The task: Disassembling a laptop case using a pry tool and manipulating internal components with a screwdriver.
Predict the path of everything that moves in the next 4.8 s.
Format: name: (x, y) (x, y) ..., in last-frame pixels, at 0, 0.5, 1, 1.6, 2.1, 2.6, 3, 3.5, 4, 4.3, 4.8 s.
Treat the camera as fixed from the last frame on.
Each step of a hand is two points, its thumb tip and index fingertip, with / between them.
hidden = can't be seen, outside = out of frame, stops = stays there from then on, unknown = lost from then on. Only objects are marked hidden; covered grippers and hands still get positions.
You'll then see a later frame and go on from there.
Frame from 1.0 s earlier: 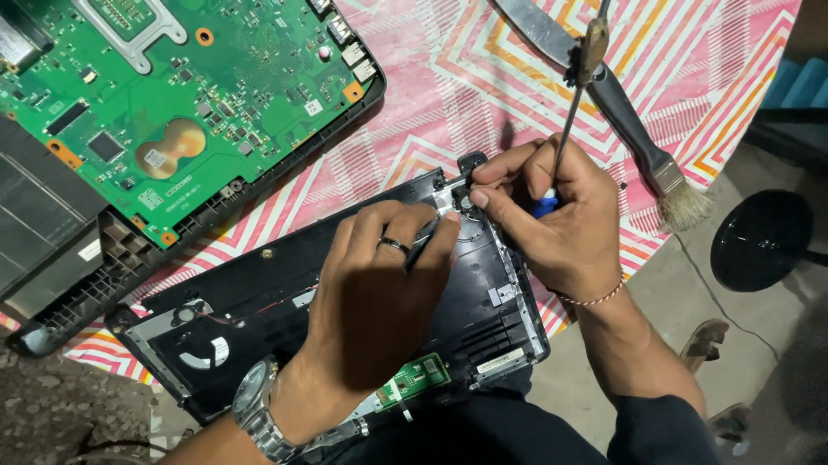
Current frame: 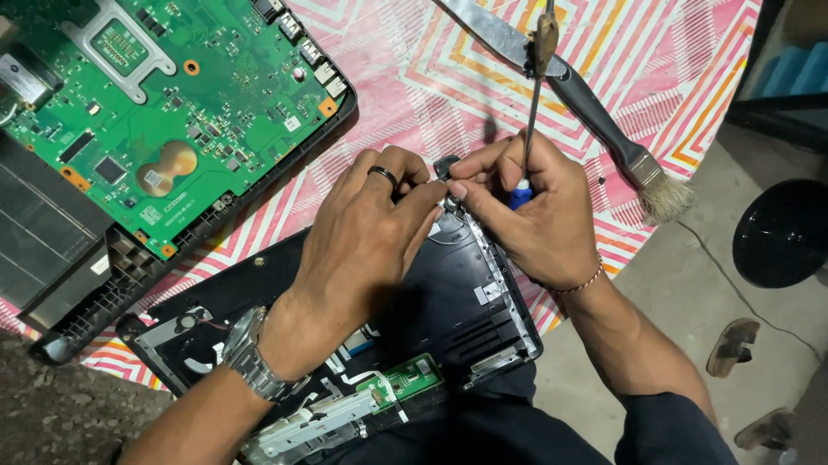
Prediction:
long screwdriver with blue handle: (534, 110) (581, 112) (514, 131) (498, 125) (489, 119) stops
small metal hinge bracket: (448, 201) (429, 175) (435, 178) (444, 193) (440, 202) (435, 190) (437, 193) (432, 191) (438, 192) stops
left hand: (435, 202)/(446, 186) (429, 189)/(463, 181) (428, 187)/(455, 187) (432, 199)/(420, 197) (428, 188)/(422, 183) (419, 192)/(430, 197) (418, 199)/(429, 205) (420, 213)/(427, 207) (428, 202)/(430, 186) (439, 207)/(429, 193) (438, 196)/(423, 192)
right hand: (457, 185)/(515, 193) (491, 176)/(552, 192) (537, 187)/(548, 159) (520, 175)/(534, 168) (473, 211)/(472, 192) (453, 192)/(454, 179) (453, 198)/(461, 187) (451, 199)/(455, 190) (456, 193)/(459, 188) (458, 193)/(459, 188) (463, 187)/(460, 178)

